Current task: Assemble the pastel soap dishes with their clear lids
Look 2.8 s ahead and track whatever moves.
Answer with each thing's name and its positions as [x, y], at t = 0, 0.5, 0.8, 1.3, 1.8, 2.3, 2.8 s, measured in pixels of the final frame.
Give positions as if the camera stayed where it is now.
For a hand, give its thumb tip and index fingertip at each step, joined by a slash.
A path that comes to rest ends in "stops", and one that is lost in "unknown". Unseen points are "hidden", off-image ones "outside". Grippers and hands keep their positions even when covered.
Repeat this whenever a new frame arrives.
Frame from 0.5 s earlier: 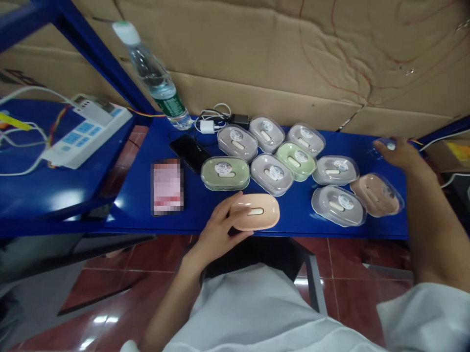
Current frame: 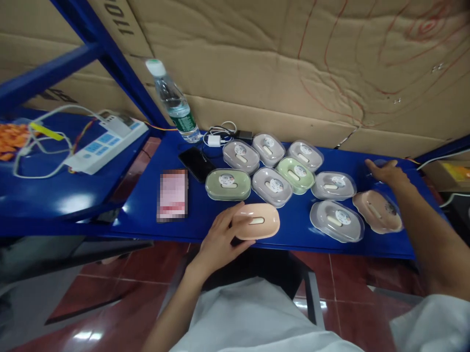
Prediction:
clear lid with sticker: [380, 168] [317, 196] [255, 224] [253, 218] [253, 216] [254, 219] [251, 211]
left hand: [250, 237]/[253, 219] [250, 243]/[246, 214] [249, 246]/[244, 212] [245, 238]/[243, 209] [245, 239]/[244, 207] [246, 239]/[246, 209] [242, 230]/[252, 219]

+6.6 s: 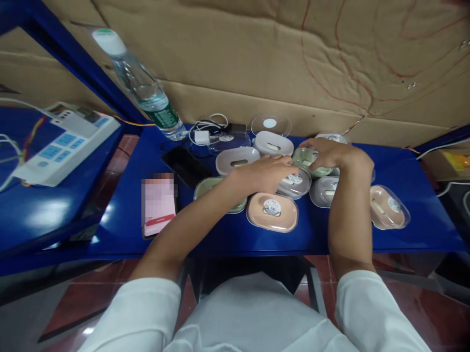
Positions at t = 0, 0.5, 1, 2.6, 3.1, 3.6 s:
gray soap dish body: [293, 183] [284, 185] [291, 185] [251, 137] [242, 137] [233, 137]
clear lid with sticker: [293, 178] [285, 151] hidden [283, 163] stops
clear lid with sticker: [308, 155] [307, 146] [305, 132] stops
clear lid with sticker: [333, 138] [333, 138] [333, 138] hidden [334, 140] [356, 130]
left hand: [273, 188]/[294, 177] [279, 158]/[288, 160] [274, 185]/[282, 189] [240, 149]/[251, 144] unknown
right hand: [312, 168]/[299, 148] [308, 139]/[298, 130] [309, 173]/[301, 163] unknown

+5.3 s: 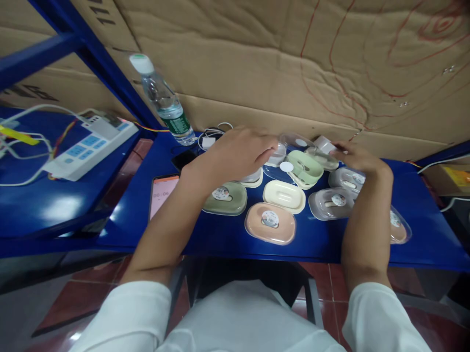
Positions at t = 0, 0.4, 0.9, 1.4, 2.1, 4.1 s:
peach soap dish body: [270, 224] [270, 224] [270, 224] [270, 224] [270, 224] [283, 225]
clear lid with sticker: [270, 219] [270, 219] [270, 219] [270, 219] [270, 219] [284, 218]
green soap dish body: [225, 198] [227, 203] [224, 200] [269, 147] [263, 148] [291, 140]
clear lid with sticker: [222, 194] [225, 200] [220, 195] [278, 123] hidden hidden
gray soap dish body: hidden [312, 136] [326, 160] stops
left hand: [270, 153]/[271, 154] [230, 215]/[232, 193] [228, 214]/[224, 187] [278, 175]/[258, 110] [272, 175]/[261, 134] unknown

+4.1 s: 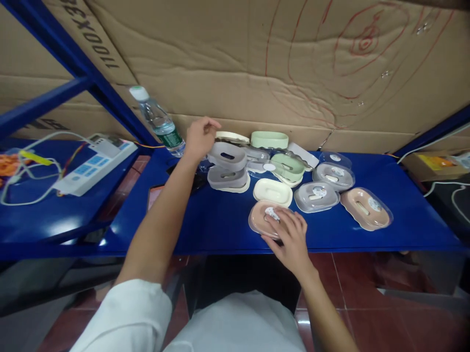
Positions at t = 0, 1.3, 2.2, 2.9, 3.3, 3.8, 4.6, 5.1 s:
peach soap dish body: [269, 219] [244, 225] [249, 151] [237, 136] stops
clear lid with sticker: [271, 214] [264, 200] hidden hidden hidden hidden hidden hidden
cream soap dish base: hidden hidden [246, 228] [233, 211] [256, 123] [269, 128] stops
cream soap dish base: [272, 193] [272, 193] [272, 193] [276, 203] [275, 203] [276, 203] [260, 202] [260, 202]
gray soap dish body: [316, 197] [316, 197] [316, 197] [316, 197] [316, 197] [316, 197] [322, 220] [262, 227]
clear lid with sticker: [318, 192] [318, 192] [318, 192] [318, 192] [318, 192] [318, 192] [330, 217] [276, 224]
right hand: [267, 236]/[265, 216] [253, 210]/[244, 192] [253, 166]/[252, 158] [283, 232]/[278, 220] [284, 229]/[279, 220] [294, 232]/[281, 218] [320, 235]/[332, 212] [271, 254]/[277, 218]

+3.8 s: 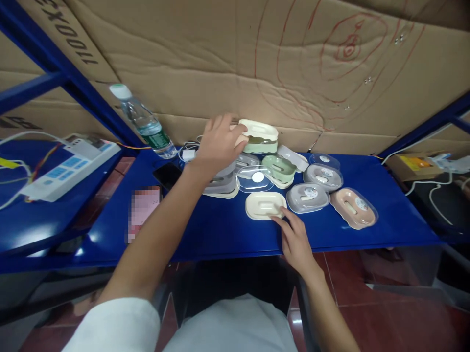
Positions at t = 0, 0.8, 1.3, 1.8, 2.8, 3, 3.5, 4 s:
cream soap dish base: [266, 205] [248, 204] stops
gray soap dish body: [308, 198] [313, 221] [256, 231] [232, 235] [220, 221] [228, 214] [248, 180] [249, 177]
clear lid with sticker: [310, 193] [320, 217] [270, 227] [313, 168] [299, 152] stops
cream soap dish base: hidden hidden hidden hidden [222, 239] [226, 233] [231, 216] [249, 193]
left hand: [244, 141]/[243, 132] [245, 255]/[251, 242] [254, 266]/[242, 223] [235, 262]/[232, 217] [230, 244]/[222, 217] [230, 238]/[224, 212] [224, 226]/[221, 209] [236, 216]/[236, 207]
right hand: [285, 233]/[272, 219] [310, 235]/[321, 212] [262, 257]/[267, 220] [301, 177]/[311, 159] [240, 246]/[230, 228] [252, 235]/[243, 217] [266, 203]/[257, 189] [254, 198]/[249, 174]

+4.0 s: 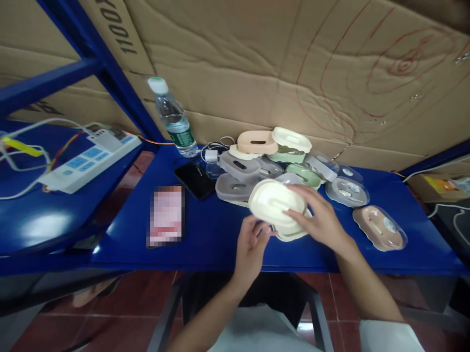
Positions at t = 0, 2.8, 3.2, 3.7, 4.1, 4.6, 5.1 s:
cream soap dish base: [292, 230] [287, 197] [304, 177] stops
cream soap dish base: [277, 203] [315, 184] stops
peach soap dish body: [380, 228] [380, 228] [376, 226] [337, 240] [282, 257] [276, 253] [267, 241]
clear lid with sticker: [386, 225] [386, 225] [385, 224] [343, 236] [283, 246] [306, 176] hidden
left hand: [270, 229]/[264, 217] [271, 229]/[276, 223] [289, 178]/[289, 173] [294, 248]/[310, 232] [263, 272]/[267, 249] [262, 268]/[269, 259] [260, 257]/[262, 245]
right hand: [287, 210]/[286, 185] [363, 254]/[364, 238] [367, 238]/[387, 226] [334, 255]/[343, 242] [292, 264]/[288, 248] [302, 180]/[299, 169] [270, 263]/[260, 243]

